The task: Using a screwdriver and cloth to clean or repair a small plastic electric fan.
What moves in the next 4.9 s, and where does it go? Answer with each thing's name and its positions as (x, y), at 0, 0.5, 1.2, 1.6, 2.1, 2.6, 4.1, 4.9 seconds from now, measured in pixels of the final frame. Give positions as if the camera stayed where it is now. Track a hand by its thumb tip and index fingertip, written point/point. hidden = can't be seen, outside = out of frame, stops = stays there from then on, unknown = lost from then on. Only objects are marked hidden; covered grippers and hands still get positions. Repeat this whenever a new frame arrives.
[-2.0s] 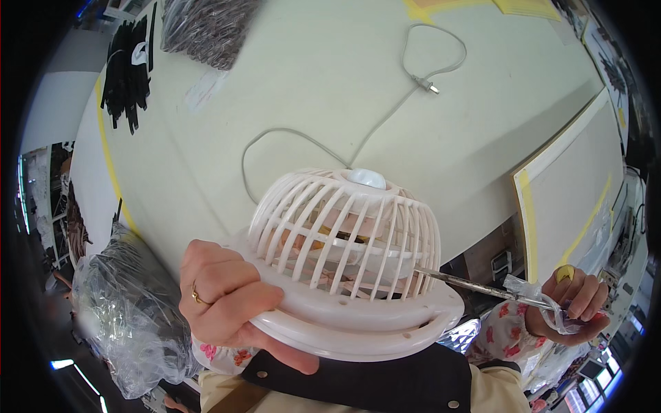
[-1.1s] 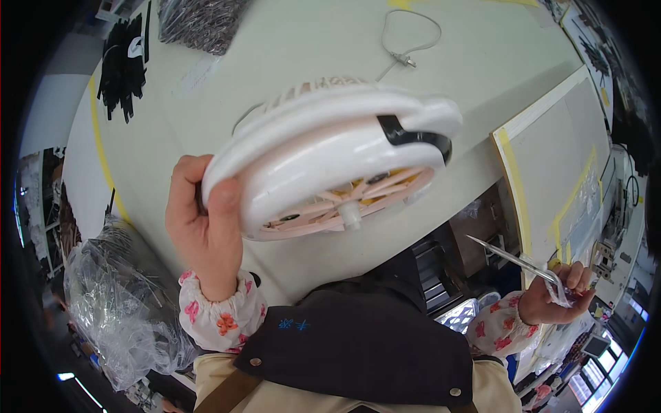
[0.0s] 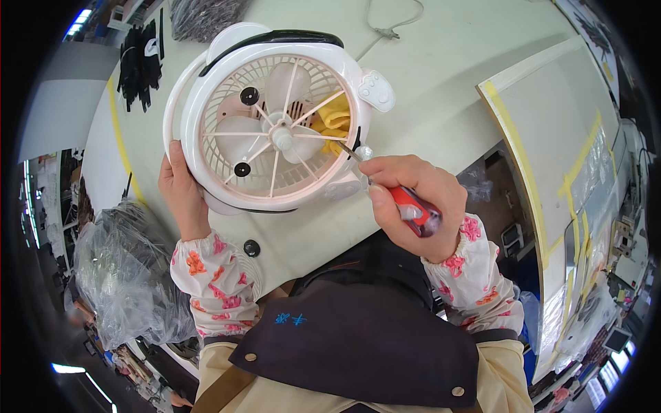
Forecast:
pink and white plastic fan: (277, 124) (292, 105) (328, 59) (311, 23) (307, 27) (308, 49) (309, 52) (304, 29)
red-handled screwdriver: (384, 186) (425, 159) (409, 138) (397, 77) outside (375, 29) (384, 33) (411, 14)
yellow cloth: (334, 122) (344, 124) (336, 119) (286, 60) (343, 36) (344, 74) (339, 85) (315, 82)
left hand: (172, 145)/(189, 141) (181, 104)/(201, 111) (227, 131)/(231, 105) (258, 81)/(234, 77) (304, 88)/(295, 71) (323, 121)/(304, 77) (304, 123)/(314, 102) (290, 72)/(288, 65)
right hand: (379, 189)/(388, 180) (451, 150)/(443, 149) (444, 129)/(431, 127) (434, 74)/(422, 75) outside (381, 8)/(382, 20) (403, 14)/(402, 23) outside/(448, 5)

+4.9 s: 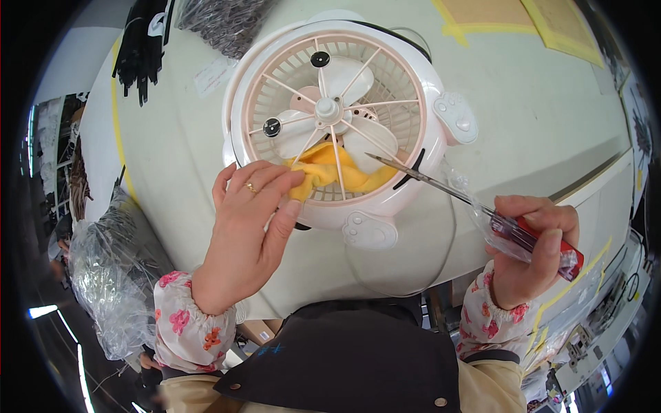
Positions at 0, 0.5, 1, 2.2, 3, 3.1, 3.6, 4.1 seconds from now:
red-handled screwdriver: (485, 214) (380, 248) (377, 254) (389, 243) (389, 273) (388, 252) (393, 259) (378, 287)
yellow cloth: (333, 171) (322, 161) (316, 158) (356, 147) (337, 159) (339, 151) (334, 156) (321, 160)
left hand: (300, 210)/(300, 180) (283, 179)/(285, 147) (309, 185)/(291, 163) (313, 181)/(300, 158) (291, 180)/(296, 165) (291, 181)/(297, 169) (304, 174)/(296, 175) (311, 174)/(297, 169)
right hand: (560, 238)/(536, 220) (386, 300)/(404, 279) (375, 297)/(391, 280) (395, 286)/(409, 268) (405, 308)/(417, 288) (404, 296)/(417, 272) (414, 274)/(420, 261) (379, 329)/(409, 311)

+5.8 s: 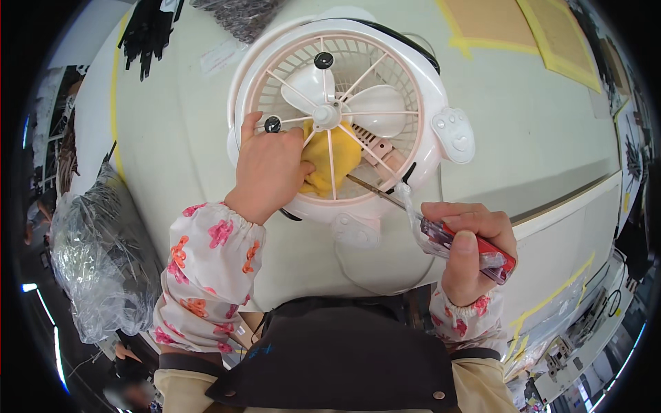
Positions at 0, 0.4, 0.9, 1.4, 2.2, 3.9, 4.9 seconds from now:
pink and white plastic fan: (336, 119) (339, 121) (339, 124) (351, 123) (341, 118) (346, 116) (337, 125)
red-handled screwdriver: (432, 227) (430, 218) (432, 200) (430, 195) (481, 244) (488, 270) (411, 212)
yellow cloth: (330, 157) (316, 160) (307, 160) (313, 160) (305, 127) (262, 153) (293, 165)
left hand: (311, 168)/(294, 151) (291, 162)/(299, 136) (288, 165)/(303, 133) (291, 161)/(295, 154) (296, 165)/(298, 165) (223, 138)/(231, 128) (279, 157)/(288, 141)
right hand: (451, 238)/(454, 225) (450, 230)/(452, 217) (493, 206)/(471, 195) (471, 203)/(460, 191) (505, 323)/(520, 279) (507, 313)/(515, 298) (442, 220)/(440, 209)

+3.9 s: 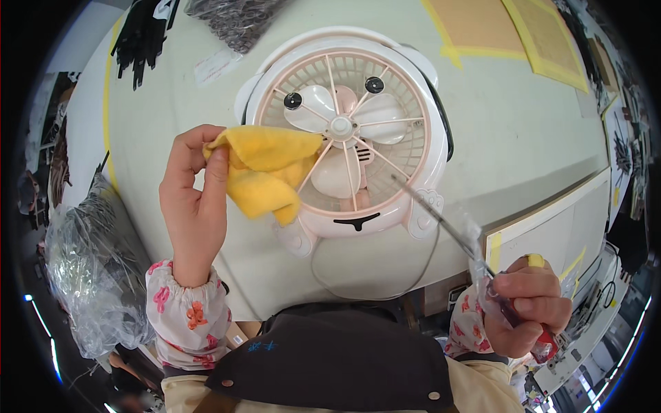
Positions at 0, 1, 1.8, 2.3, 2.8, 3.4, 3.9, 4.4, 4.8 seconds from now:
pink and white plastic fan: (346, 130) (334, 137) (361, 134) (338, 136) (328, 136) (338, 137) (353, 136) stops
red-handled screwdriver: (483, 271) (409, 220) (417, 205) (408, 204) (397, 213) (400, 209) (389, 215) (406, 215) (419, 221)
yellow cloth: (265, 167) (292, 176) (309, 160) (289, 120) (289, 155) (297, 156) (306, 127) (303, 162) (303, 160)
left hand: (227, 152)/(234, 142) (277, 169)/(286, 152) (303, 198)/(299, 166) (295, 178)/(287, 145) (292, 173)/(282, 141) (298, 169)/(285, 144) (314, 158)/(298, 141) (300, 154)/(286, 163) (293, 159)/(292, 153)
right hand: (503, 308)/(509, 294) (438, 227)/(436, 216) (453, 202)/(441, 193) (433, 200)/(425, 195) (400, 218)/(406, 204) (409, 214)/(416, 202) (399, 225)/(403, 214) (420, 227)/(425, 218) (438, 240)/(445, 232)

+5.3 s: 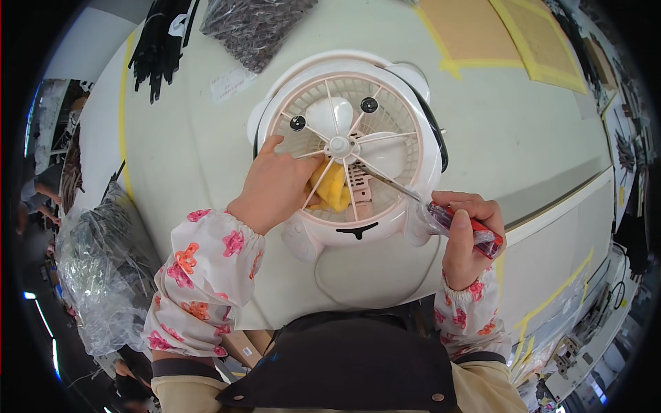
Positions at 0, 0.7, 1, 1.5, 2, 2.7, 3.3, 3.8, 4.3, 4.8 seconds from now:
pink and white plastic fan: (346, 148) (357, 150) (357, 150) (357, 150) (321, 167) (293, 160) (303, 159) (344, 203) (337, 239) (291, 224)
red-handled screwdriver: (432, 209) (456, 252) (455, 261) (451, 259) (454, 282) (464, 267) (485, 256) hidden hidden hidden
yellow cloth: (328, 186) (237, 168) (220, 236) (231, 243) stops
left hand: (311, 190)/(319, 165) (192, 178)/(186, 172) (184, 240)/(181, 223) (286, 153)/(270, 134) (241, 211)/(218, 159) (218, 184)/(222, 176) (219, 182)/(229, 180) (253, 244)/(269, 224) (302, 283)/(320, 264) (317, 273)/(343, 270)
right hand: (455, 214)/(457, 211) (478, 275)/(483, 264) (484, 286)/(485, 273) (470, 283)/(475, 274) (497, 300)/(486, 283) (523, 291)/(508, 276) (539, 290)/(531, 270) (446, 249)/(444, 229) (412, 285)/(420, 225) (302, 291)/(290, 218)

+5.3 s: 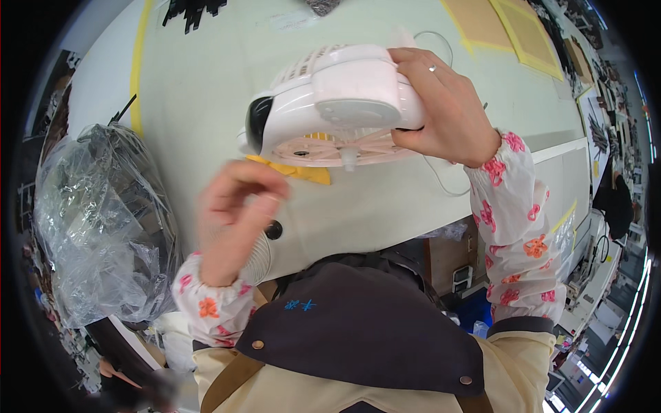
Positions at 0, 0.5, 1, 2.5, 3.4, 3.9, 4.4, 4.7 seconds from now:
pink and white plastic fan: (336, 108) (332, 107) (340, 107) (377, 107) (406, 116) (397, 110) (402, 119) (404, 121)
red-handled screwdriver: hidden (472, 134) (472, 134) (472, 134) (474, 138) (519, 193) (437, 187) (447, 201)
yellow cloth: (297, 169) (297, 169) (297, 169) (372, 154) (391, 152) (391, 152) (392, 145) (399, 152)
left hand: (305, 198)/(293, 167) (291, 145)/(263, 97) (297, 121)/(268, 91) (353, 149)/(322, 98) (365, 128)/(364, 73) (363, 113)/(359, 63) (374, 132)/(370, 79) (373, 135)/(371, 79)
right hand: (399, 114)/(398, 67) (350, 200)/(355, 179) (317, 224)/(310, 206) (345, 181)/(353, 167) (459, 152)/(454, 141) (506, 248)/(498, 242) (410, 193)/(412, 185) (408, 214)/(416, 208)

